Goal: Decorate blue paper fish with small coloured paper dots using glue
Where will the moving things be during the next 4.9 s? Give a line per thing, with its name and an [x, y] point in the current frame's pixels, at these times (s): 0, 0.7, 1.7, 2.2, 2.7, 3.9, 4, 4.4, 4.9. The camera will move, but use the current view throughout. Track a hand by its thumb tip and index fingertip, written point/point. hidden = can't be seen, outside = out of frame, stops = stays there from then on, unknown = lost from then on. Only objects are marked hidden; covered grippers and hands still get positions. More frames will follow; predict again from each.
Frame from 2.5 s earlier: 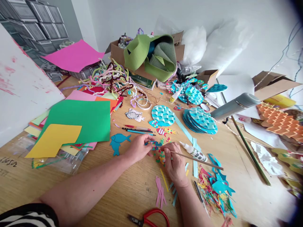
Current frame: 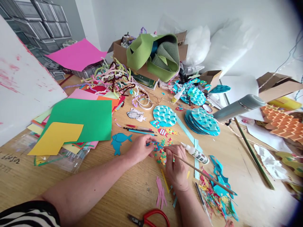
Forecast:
long thin wooden stick: [199, 171] [189, 169] [187, 170] [188, 171] [193, 170] [196, 148] [193, 147] [193, 147] [197, 148]
right hand: [168, 151]/[163, 151] [165, 151]/[161, 150] [164, 152]/[160, 151] [164, 152]/[161, 150] [166, 152]/[163, 151] [175, 145]/[171, 148] [173, 145]/[170, 148] [172, 145]/[170, 148] [175, 145]/[171, 148]

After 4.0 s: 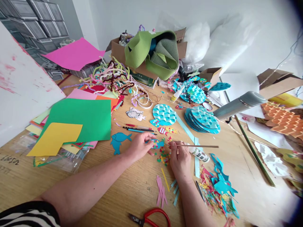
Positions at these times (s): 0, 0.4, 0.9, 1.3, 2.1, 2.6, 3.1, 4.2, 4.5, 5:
long thin wooden stick: [193, 146] [193, 145] [197, 146] [213, 159] [195, 175] [194, 175] [196, 143] [203, 148] [201, 147] [200, 147]
right hand: [173, 143]/[170, 147] [172, 143]/[170, 147] [175, 144]/[171, 146] [183, 146]/[176, 148] [166, 151]/[163, 151] [168, 151]/[165, 151] [175, 143]/[172, 147] [180, 144]/[173, 146] [178, 143]/[173, 146] [177, 143]/[172, 146]

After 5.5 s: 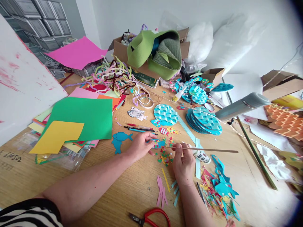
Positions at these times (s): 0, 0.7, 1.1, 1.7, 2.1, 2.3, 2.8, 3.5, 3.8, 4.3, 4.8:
long thin wooden stick: [202, 149] [202, 151] [202, 152] [203, 152] [199, 150] [198, 148] [203, 153] [191, 145] [205, 153] [192, 162] [201, 156]
right hand: [178, 145]/[173, 148] [177, 147]/[172, 150] [178, 147]/[172, 147] [178, 146]/[174, 147] [177, 145]/[174, 147] [175, 144]/[172, 147] [179, 146]/[174, 148] [173, 144]/[169, 146] [180, 147]/[175, 148] [167, 150]/[163, 151] [177, 148]/[172, 149]

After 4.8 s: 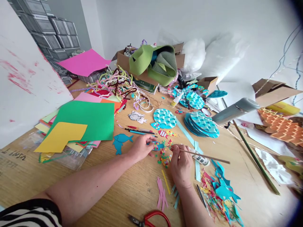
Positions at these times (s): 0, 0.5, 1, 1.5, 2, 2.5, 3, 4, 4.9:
long thin wooden stick: [199, 155] [191, 159] [192, 149] [200, 150] [191, 141] [194, 141] [203, 158] [191, 159] [190, 161]
right hand: [175, 148]/[171, 150] [168, 150]/[164, 152] [172, 146]/[169, 148] [177, 145]/[172, 147] [172, 143]/[169, 147] [175, 141]/[172, 147] [173, 149]/[168, 151] [167, 149]/[163, 151] [166, 150]/[163, 152]

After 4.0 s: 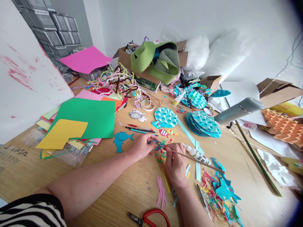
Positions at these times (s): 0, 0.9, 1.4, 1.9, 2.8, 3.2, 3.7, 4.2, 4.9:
long thin wooden stick: [192, 159] [191, 160] [189, 164] [188, 168] [211, 163] [213, 162] [182, 172] [188, 167] [206, 181]
blue paper fish with coloured dots: [157, 144] [157, 145] [157, 144] [157, 145] [156, 142] [155, 142] [157, 144] [163, 142] [165, 141]
left hand: [156, 144]/[159, 141] [156, 143]/[159, 140] [157, 144]/[160, 141] [158, 147]/[160, 140] [157, 136]/[157, 136] [154, 130]/[157, 135] [157, 133]/[159, 137] [162, 139]/[157, 142] [164, 141]/[161, 145]
right hand: [168, 148]/[164, 150] [166, 149]/[164, 151] [165, 150]/[162, 151] [164, 152]/[160, 152] [187, 146]/[179, 144] [188, 145]/[181, 144] [169, 145]/[169, 144] [174, 143]/[174, 142] [168, 145]/[170, 143]

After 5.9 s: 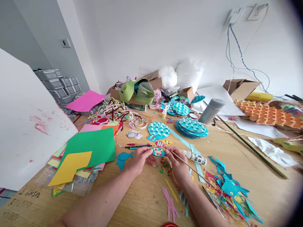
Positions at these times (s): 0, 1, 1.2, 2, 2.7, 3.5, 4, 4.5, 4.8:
long thin wooden stick: [201, 177] [196, 181] [194, 177] [185, 169] [185, 171] stops
blue paper fish with coloured dots: [159, 152] [158, 152] [156, 152] [158, 151] [149, 142] [153, 133] [158, 134] [163, 135] [166, 136]
left hand: [155, 150]/[156, 153] [156, 151]/[158, 154] [158, 153]/[159, 156] [155, 149]/[155, 151] [148, 140]/[147, 142] [154, 129]/[152, 129] unknown
right hand: [166, 150]/[166, 149] [162, 153]/[165, 147] [161, 154]/[164, 149] [168, 150]/[168, 148] [176, 150]/[173, 150] stops

